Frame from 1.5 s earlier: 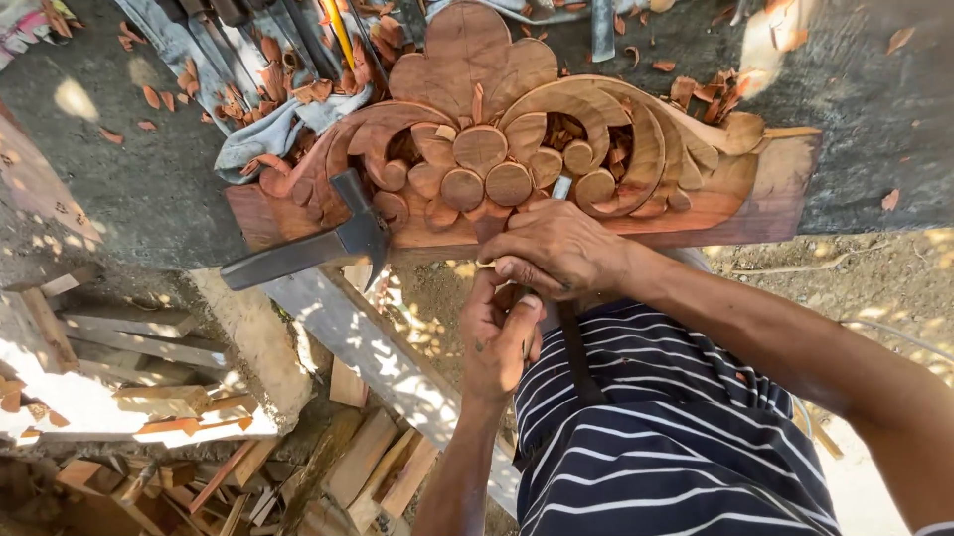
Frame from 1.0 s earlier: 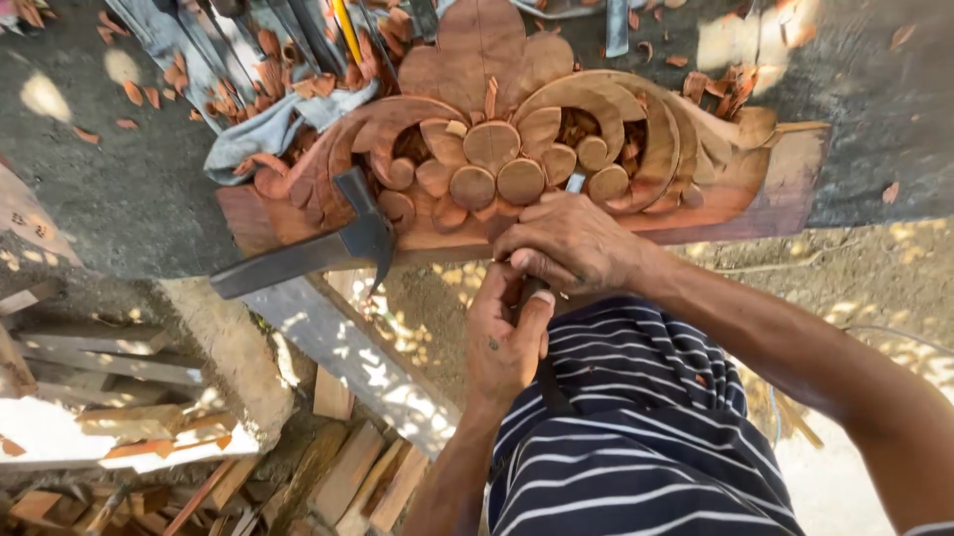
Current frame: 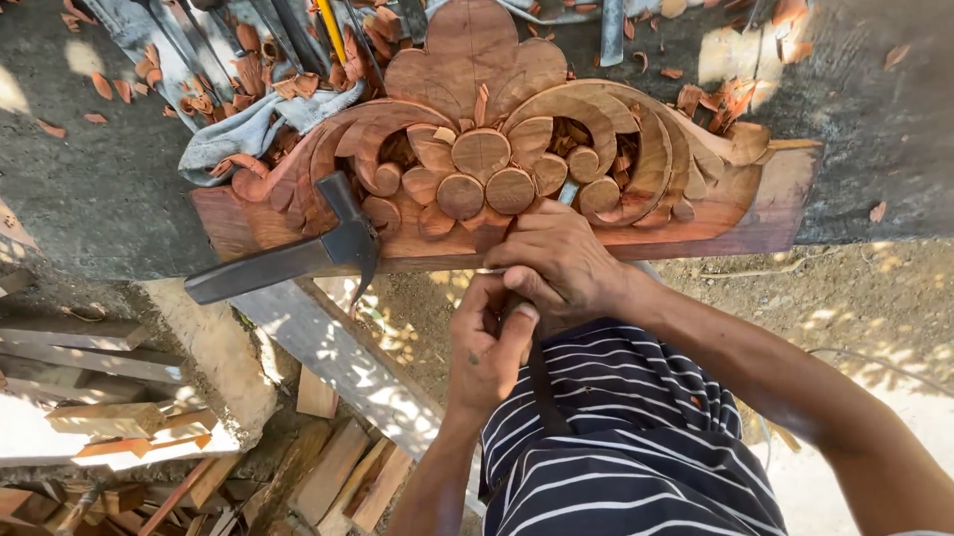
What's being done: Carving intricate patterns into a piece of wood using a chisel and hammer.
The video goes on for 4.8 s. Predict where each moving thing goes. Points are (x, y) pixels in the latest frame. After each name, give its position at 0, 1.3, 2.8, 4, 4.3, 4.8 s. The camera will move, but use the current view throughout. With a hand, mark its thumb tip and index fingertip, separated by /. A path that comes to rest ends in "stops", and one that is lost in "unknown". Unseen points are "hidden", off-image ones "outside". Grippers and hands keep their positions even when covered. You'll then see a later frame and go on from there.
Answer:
wide-bladed chisel with dark handle: (537, 261) hidden outside stops
narrow curved chisel with brown wooden handle: hidden hidden (544, 296) (558, 321) (591, 314) outside
left hand: (528, 309)/(524, 295) (513, 371)/(498, 323) (538, 366)/(538, 343) (529, 389)/(537, 362) (485, 353)/(503, 329) (543, 188)/(557, 123)
right hand: (505, 289)/(496, 268) outside (510, 340)/(542, 308) (528, 367)/(544, 336) (561, 306)/(590, 293) outside/(930, 21)

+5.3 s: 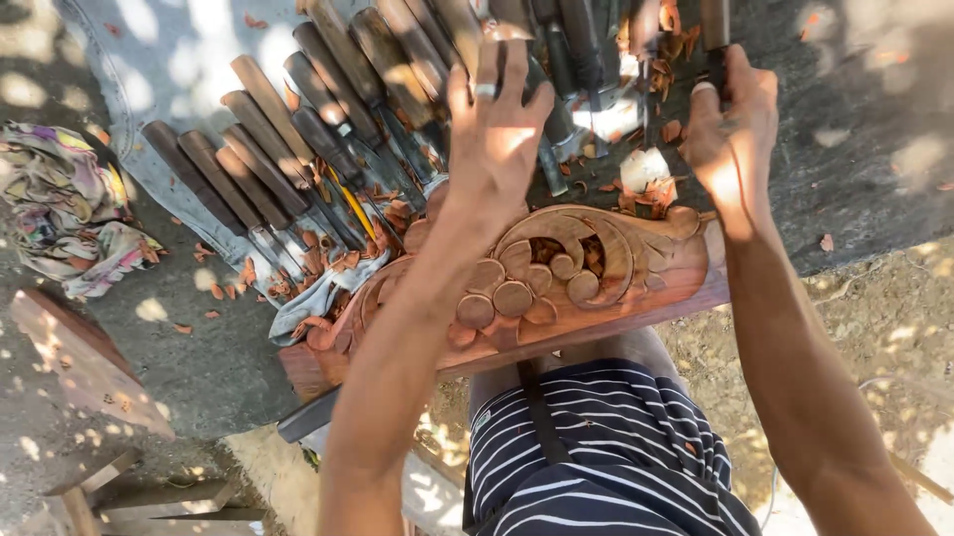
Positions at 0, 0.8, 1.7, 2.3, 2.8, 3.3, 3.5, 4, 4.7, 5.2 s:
wide-bladed chisel with dark handle: (619, 37) (591, 107) (531, 369) (531, 374) (530, 370) (531, 365) (553, 381) (524, 379) (598, 400) (583, 42)
narrow curved chisel with brown wooden handle: (717, 67) (646, 196) stops
left hand: (512, 121)/(543, 80) (479, 118)/(479, 117) (532, 395)/(534, 392) (531, 396)/(532, 390) (530, 395)/(532, 389) (539, 396)/(535, 393) (539, 410)/(539, 403) (529, 412)/(529, 403) (524, 460)/(538, 417) (386, 419)/(400, 397)
right hand: (705, 90)/(704, 70) (548, 146)/(546, 126) (509, 380)/(495, 370) (511, 380)/(506, 376) (509, 375)/(511, 373) (511, 376)/(516, 374) (542, 420)/(529, 398) (505, 404)/(497, 380) (575, 388)/(571, 366) (593, 58)/(620, 15)

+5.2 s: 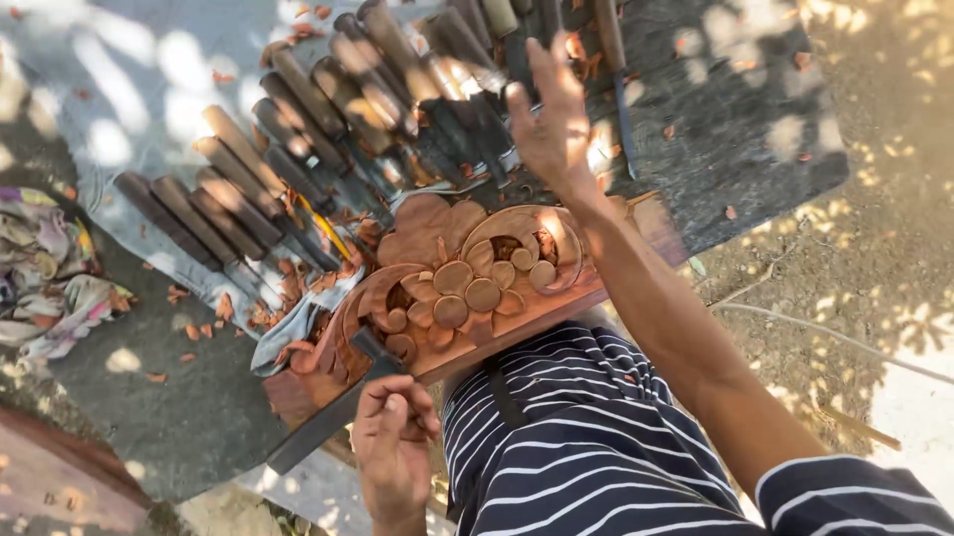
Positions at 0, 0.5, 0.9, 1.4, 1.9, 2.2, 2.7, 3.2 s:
narrow curved chisel with brown wooden handle: (617, 67) (543, 221) (478, 356) (478, 347) (488, 346) (482, 350) (437, 209) (405, 89)
left hand: (390, 400)/(401, 382) (398, 377)/(400, 362) (435, 414)/(433, 381) (452, 401)/(456, 366) (456, 408)/(460, 385) (450, 407)/(456, 377) (416, 186)/(398, 164) (410, 51)/(401, 66)
right hand: (532, 78)/(547, 43) (613, 163)/(616, 143) (476, 379)/(471, 364) (466, 383)/(483, 354) (469, 388)/(486, 358) (465, 389)/(486, 357) (518, 309)/(543, 242) (899, 307)/(952, 297)

